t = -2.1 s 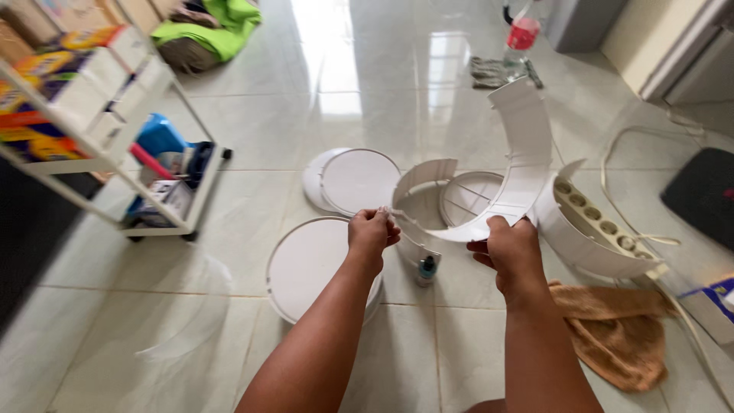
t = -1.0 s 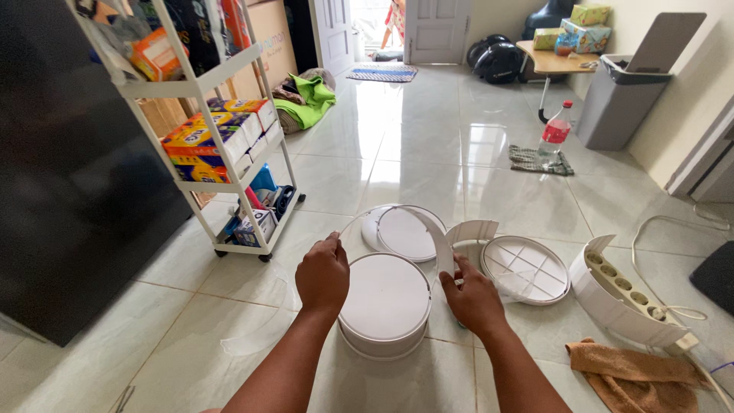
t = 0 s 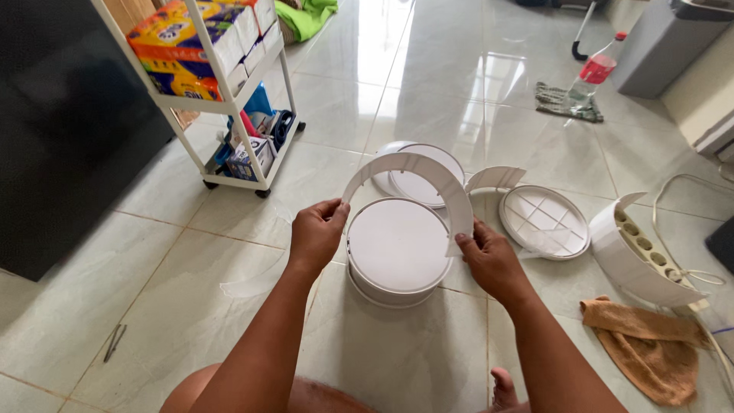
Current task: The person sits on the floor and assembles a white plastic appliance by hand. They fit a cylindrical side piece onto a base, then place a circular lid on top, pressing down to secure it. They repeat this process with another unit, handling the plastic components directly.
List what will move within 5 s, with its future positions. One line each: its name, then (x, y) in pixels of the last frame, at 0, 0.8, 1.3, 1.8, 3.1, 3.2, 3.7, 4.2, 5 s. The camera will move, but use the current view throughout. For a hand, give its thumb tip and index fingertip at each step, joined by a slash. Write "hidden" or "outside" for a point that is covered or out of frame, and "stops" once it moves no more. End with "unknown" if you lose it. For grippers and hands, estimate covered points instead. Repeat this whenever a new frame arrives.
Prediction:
curved white plastic side panel: (415, 164) (404, 177) (406, 177) (409, 179) (412, 179) (412, 179) (410, 178) (402, 179) (424, 208)
left hand: (348, 205)/(344, 203) (345, 205)/(347, 212) (349, 203)/(350, 211) (357, 209)/(358, 217) (353, 206)/(348, 212) (353, 207)/(347, 212) (350, 204)/(345, 210) (337, 198)/(342, 205) (387, 229)/(378, 209)
right hand: (458, 236)/(464, 216) (453, 222)/(452, 218) (454, 218)/(454, 211) (461, 215)/(460, 221) (461, 212)/(457, 212) (460, 212)/(458, 211) (458, 217)/(460, 216) (445, 229)/(446, 234) (449, 223)/(454, 237)

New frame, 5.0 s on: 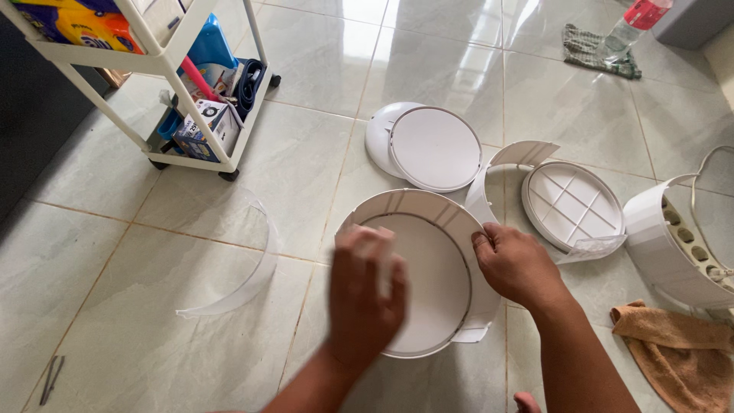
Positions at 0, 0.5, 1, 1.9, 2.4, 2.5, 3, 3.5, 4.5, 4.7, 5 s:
curved white plastic side panel: (442, 212) (442, 204) (438, 196) (423, 190) (432, 188) (431, 186) (435, 190) (435, 189) (456, 203) (457, 197) (453, 195)
left hand: (400, 259)/(387, 232) (429, 288)/(413, 248) (426, 280)/(411, 241) (328, 188)/(295, 151) (228, 104)/(154, 44) (202, 75)/(112, 6) (403, 266)/(393, 251) (415, 287)/(396, 240) (424, 276)/(401, 221) (424, 274)/(402, 220) (421, 269)/(399, 218)
right hand: (477, 236)/(480, 249) (479, 230)/(487, 224) (479, 236)/(485, 219) (459, 210)/(479, 200) (471, 222)/(480, 201) (470, 222)/(479, 202) (467, 223)/(476, 205) (464, 221)/(473, 200) (329, 192)/(354, 189) (331, 185)/(353, 181) (336, 191)/(350, 186)

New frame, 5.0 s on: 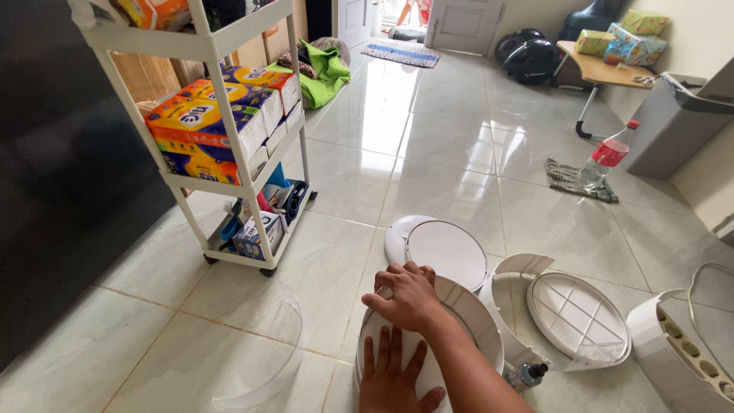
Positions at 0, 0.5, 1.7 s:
curved white plastic side panel: (468, 305) (470, 298) (452, 285)
right hand: (367, 298)/(378, 293) (374, 296)/(379, 291) (485, 346)/(500, 327)

